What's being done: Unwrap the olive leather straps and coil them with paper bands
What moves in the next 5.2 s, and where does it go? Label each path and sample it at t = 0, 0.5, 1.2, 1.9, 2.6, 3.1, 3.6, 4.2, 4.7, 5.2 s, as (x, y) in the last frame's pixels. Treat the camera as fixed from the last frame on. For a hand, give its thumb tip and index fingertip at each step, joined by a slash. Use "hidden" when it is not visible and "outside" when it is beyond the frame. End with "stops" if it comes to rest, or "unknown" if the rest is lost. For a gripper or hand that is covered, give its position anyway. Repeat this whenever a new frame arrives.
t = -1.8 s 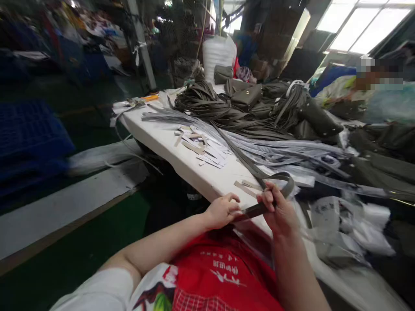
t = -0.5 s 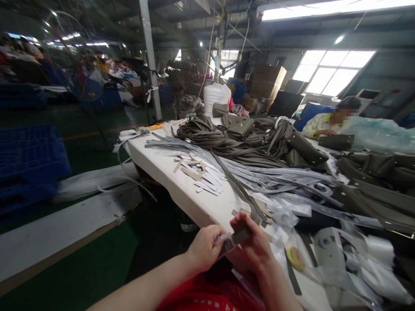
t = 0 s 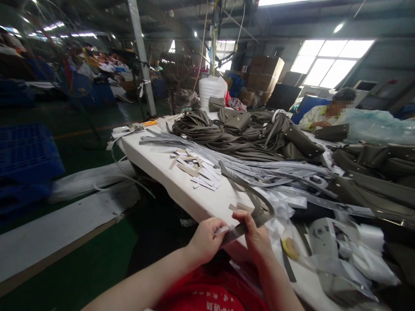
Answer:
pair of olive leather straps: (254, 221) (242, 227) (241, 224) (226, 206) (223, 214) (227, 221) (230, 232) (237, 229) (261, 232) (257, 231)
clear plastic sleeve: (224, 233) (222, 237) (226, 235) (213, 232) (213, 231) (221, 228) (220, 245) (221, 250) (246, 261) (248, 241)
left hand: (226, 229)/(228, 235) (222, 233)/(223, 241) (226, 230)/(227, 238) (221, 221)/(219, 232) (219, 222)/(217, 234) (225, 230)/(219, 242) (226, 257)/(214, 263) (221, 242)/(221, 255) (248, 255)/(249, 262) (244, 233)/(247, 243)
right hand: (244, 215)/(237, 218) (247, 211)/(242, 219) (235, 218)/(226, 226) (250, 209)/(246, 211) (266, 215)/(264, 217) (335, 258)/(337, 261) (233, 217)/(227, 219) (242, 205)/(240, 216) (247, 235)/(247, 239) (263, 216)/(249, 220)

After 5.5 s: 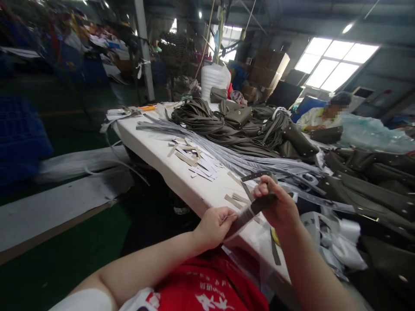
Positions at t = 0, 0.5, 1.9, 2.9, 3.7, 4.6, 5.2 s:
pair of olive leather straps: (256, 207) (265, 198) (277, 208) (273, 207) (266, 178) (299, 177) (289, 158)
clear plastic sleeve: (239, 225) (239, 223) (244, 228) (236, 233) (237, 205) (258, 210) (253, 194)
left hand: (237, 216)/(239, 222) (247, 215)/(249, 214) (247, 220)/(254, 221) (261, 216)/(255, 220) (278, 170)/(254, 176) (307, 166)/(271, 172) (369, 106)/(322, 125)
right hand: (267, 181)/(258, 182) (271, 169)/(265, 174) (292, 179)/(284, 182) (322, 142)/(311, 151) (283, 150)/(260, 162) (356, 97)/(316, 122) (379, 62)/(313, 101)

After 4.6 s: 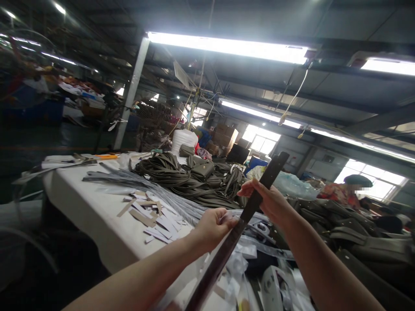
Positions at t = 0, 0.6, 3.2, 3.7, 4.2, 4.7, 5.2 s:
pair of olive leather straps: (239, 229) (229, 215) (233, 194) (213, 220) (221, 216) hidden hidden
clear plastic sleeve: (214, 268) (206, 248) (233, 194) (213, 220) (221, 216) hidden hidden
clear plastic sleeve: hidden hidden hidden hidden hidden (161, 299) outside
left hand: (241, 219)/(223, 226) (251, 189)/(243, 192) (137, 142)/(136, 142) (132, 198)/(128, 199) unknown
right hand: (252, 180)/(242, 190) (252, 170)/(238, 178) unknown

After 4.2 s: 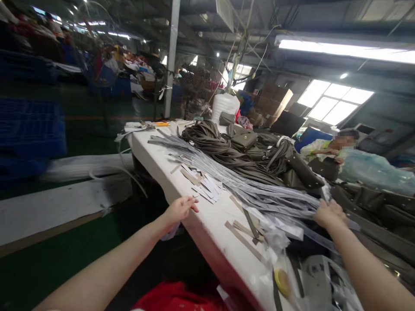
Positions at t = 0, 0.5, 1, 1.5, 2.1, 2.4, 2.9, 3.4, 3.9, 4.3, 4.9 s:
clear plastic sleeve: hidden (207, 243) (209, 258) (243, 288) (250, 274) (250, 278) (208, 220) (215, 254) (242, 274) (237, 287) (231, 254)
right hand: (311, 201)/(312, 198) (203, 254)/(199, 254) (211, 266)/(206, 273) (295, 264)/(292, 259) (256, 282)/(243, 288) (280, 270)/(272, 263) (249, 283)/(242, 262) (255, 283)/(251, 275) (260, 289)/(263, 293) (239, 291)/(237, 294) (275, 277)/(281, 272)

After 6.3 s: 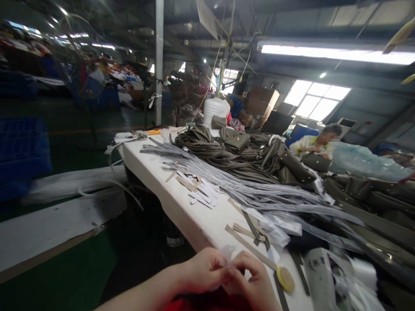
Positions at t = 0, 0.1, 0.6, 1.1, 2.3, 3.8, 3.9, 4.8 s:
clear plastic sleeve: (228, 256) (227, 257) (230, 243) (210, 203) (207, 223) (218, 255) (210, 262) (196, 263)
olive leather strap: hidden hidden hidden hidden (245, 174) (250, 219) (256, 224) (287, 229)
left hand: (236, 272)/(225, 290) (236, 275)/(224, 290) (236, 256)/(229, 270) (209, 209)/(211, 212) (210, 207)/(211, 211) (222, 266)/(217, 296) (217, 269)/(212, 298) (207, 258)/(206, 280)
right hand: (232, 267)/(233, 273) (230, 264)/(232, 274) (228, 246)/(236, 254) (227, 172)/(227, 174) (258, 170)/(256, 174) (217, 244)/(216, 251) (228, 238)/(224, 239) (254, 234)/(247, 229)

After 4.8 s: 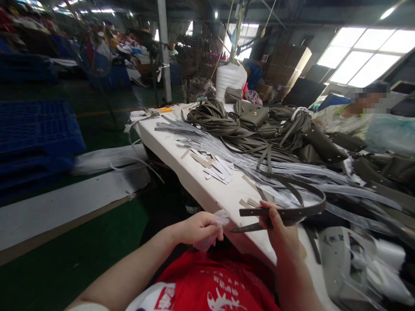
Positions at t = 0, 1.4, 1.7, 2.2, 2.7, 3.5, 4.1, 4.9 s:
clear plastic sleeve: (213, 229) (229, 233) (224, 233) (228, 226) (232, 216) (220, 236) (213, 243) (209, 249)
olive leather strap: (311, 207) (292, 204) (289, 202) (280, 199) (261, 192) (259, 196) (257, 197) (255, 199)
olive leather strap: (289, 219) (267, 216) (269, 212) (273, 217) (272, 206) (271, 223) (293, 219) (287, 222)
left hand: (223, 226)/(222, 243) (239, 230)/(235, 245) (238, 227)/(233, 244) (237, 221)/(229, 232) (238, 218)/(231, 228) (241, 228)/(236, 237) (238, 233)/(233, 244) (234, 239)/(230, 249)
right hand: (272, 209)/(263, 204) (254, 211)/(243, 212) (249, 214)/(240, 215) (263, 202)/(254, 204) (260, 204)/(255, 209) (272, 202)/(259, 215) (387, 189)/(348, 198) (385, 191)/(347, 198)

